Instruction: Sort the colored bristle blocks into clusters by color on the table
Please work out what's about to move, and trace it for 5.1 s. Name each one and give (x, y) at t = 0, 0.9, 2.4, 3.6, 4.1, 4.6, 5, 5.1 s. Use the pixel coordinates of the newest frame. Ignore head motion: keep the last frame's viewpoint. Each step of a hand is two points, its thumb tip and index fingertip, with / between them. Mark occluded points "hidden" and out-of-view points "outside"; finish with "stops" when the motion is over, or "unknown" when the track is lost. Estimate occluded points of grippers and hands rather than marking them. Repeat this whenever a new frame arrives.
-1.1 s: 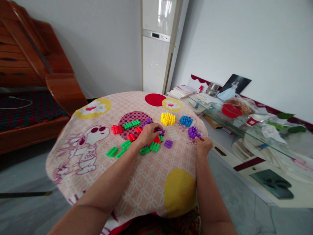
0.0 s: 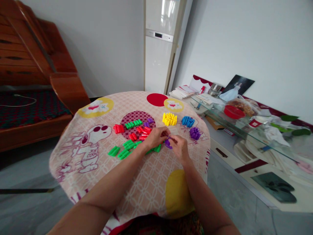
purple bristle block: (168, 144) (168, 144) (190, 131) (190, 133) (189, 133) hidden hidden hidden
purple bristle block: hidden hidden hidden hidden (146, 144) (142, 141) (159, 137) (167, 136)
left hand: (167, 139)/(169, 137) (164, 135)/(167, 134) (163, 134)/(166, 133) (162, 132)/(164, 131) (146, 123)/(148, 122) (136, 122)/(138, 120) (138, 123)/(140, 121) (138, 123)/(141, 121)
right hand: (170, 140)/(167, 138) (190, 130)/(190, 130) (189, 132)/(190, 134) (196, 136)/(195, 134) (172, 139)/(171, 140) (143, 145)/(145, 146) (160, 139)/(161, 139) (169, 139)/(170, 139)

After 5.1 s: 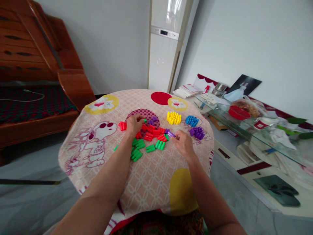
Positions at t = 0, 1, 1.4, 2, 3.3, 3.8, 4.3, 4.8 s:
purple bristle block: (171, 134) (187, 132) (187, 132) (190, 130) hidden hidden hidden hidden
purple bristle block: (155, 119) (155, 119) (155, 119) (155, 119) (154, 119) (171, 124) (197, 140) (199, 137)
purple bristle block: (151, 122) (151, 122) (151, 122) (151, 122) (151, 122) (149, 125) (146, 125) (173, 132)
left hand: (143, 120)/(145, 119) (144, 120)/(146, 119) (144, 120)/(146, 119) (143, 120)/(146, 119) (140, 120)/(143, 118) (150, 126)/(153, 123) (147, 127)/(150, 126) (171, 133)/(174, 131)
right hand: (173, 137)/(173, 138) (196, 135)/(197, 134) (193, 133)/(194, 133) (189, 132)/(190, 134) (154, 118)/(154, 116) (169, 126)/(167, 123) (198, 141)/(196, 138) (200, 138)/(198, 135)

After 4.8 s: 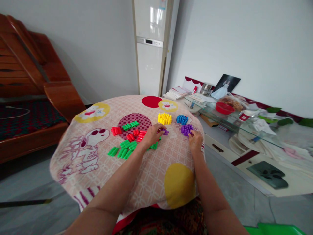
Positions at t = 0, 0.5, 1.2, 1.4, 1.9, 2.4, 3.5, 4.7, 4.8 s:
purple bristle block: (164, 131) (168, 136) (183, 133) (184, 132) hidden hidden hidden hidden hidden
left hand: (162, 132)/(165, 130) (166, 137)/(168, 135) (165, 138)/(168, 136) (164, 138)/(168, 136) (145, 127)/(149, 125) (145, 128)/(148, 126) (145, 128)/(148, 126) (108, 141)/(109, 133) (107, 142)/(109, 134)
right hand: (190, 134)/(189, 132) (170, 140)/(167, 136) (184, 135)/(183, 134) (186, 133)/(185, 133) (173, 133)/(171, 134) (161, 133)/(160, 130) (192, 137)/(192, 134) (181, 147)/(178, 146) (182, 147)/(179, 146)

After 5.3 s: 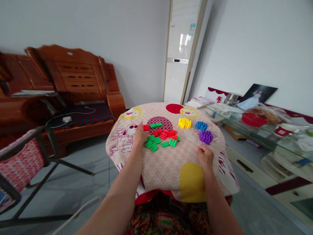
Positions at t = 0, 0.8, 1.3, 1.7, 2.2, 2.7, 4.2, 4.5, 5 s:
red bristle block: (146, 127) (189, 145) (191, 149) (194, 147) (188, 134) (189, 135) (188, 131) stops
left hand: (146, 132)/(143, 123) (190, 148)/(192, 143) (187, 149)/(193, 145) (178, 146)/(184, 140) (180, 147)/(186, 146) (175, 140)/(175, 135) (160, 138)/(161, 137) (162, 131)/(164, 127) (179, 129)/(180, 129)
right hand: (198, 149)/(196, 149) (199, 147)/(196, 149) (191, 148)/(190, 147) (195, 146)/(194, 143) (190, 133)/(188, 131) (187, 136)/(188, 132) (187, 133)/(186, 130) (186, 131)/(186, 129) (185, 131)/(185, 130)

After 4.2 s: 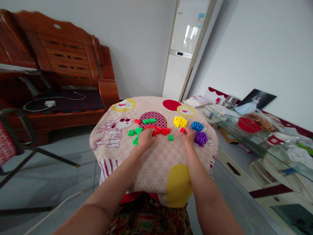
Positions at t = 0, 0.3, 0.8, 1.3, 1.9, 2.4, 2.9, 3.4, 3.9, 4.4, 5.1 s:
red bristle block: hidden hidden hidden hidden hidden hidden (168, 125) (176, 131) stops
left hand: (152, 135)/(154, 135) (155, 128)/(158, 124) (173, 128)/(175, 127) (176, 130)/(178, 128) (168, 131)/(170, 129) (150, 127)/(154, 125) (168, 127)/(168, 125) (174, 130)/(178, 129) (174, 130)/(177, 130) (153, 124)/(154, 122) (153, 132)/(155, 129)

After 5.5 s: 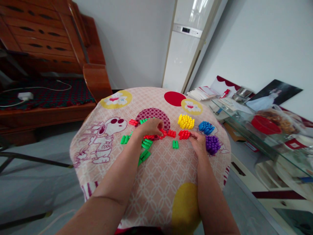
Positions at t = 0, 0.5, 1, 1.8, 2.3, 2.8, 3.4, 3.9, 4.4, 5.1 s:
red bristle block: (134, 123) (134, 123) (134, 123) (134, 123) (134, 123) (134, 123) (135, 120) (137, 118) (156, 124) (188, 134)
red bristle block: (172, 134) hidden hidden hidden (170, 129) stops
red bristle block: (163, 133) (178, 131) (180, 132) (181, 138) (167, 131) (178, 134) (178, 135) (178, 135) hidden hidden
green bristle block: (176, 144) (176, 144) (176, 144) (175, 145) (169, 137) (163, 129) stops
left hand: (160, 135)/(161, 130) (175, 130)/(182, 130) (176, 131)/(183, 130) (182, 138)/(183, 137) (166, 129)/(167, 130) (175, 134)/(178, 134) (147, 118)/(149, 115) (138, 121)/(139, 120) (185, 136)/(187, 134) (188, 135)/(191, 134)
right hand: (189, 137)/(186, 133) (190, 137)/(187, 133) (189, 137)/(187, 133) (189, 137)/(186, 133) (189, 137)/(186, 133) (190, 137)/(186, 133) (189, 137)/(187, 133) (189, 137)/(187, 133) (191, 137)/(187, 133) (196, 131)/(192, 132)

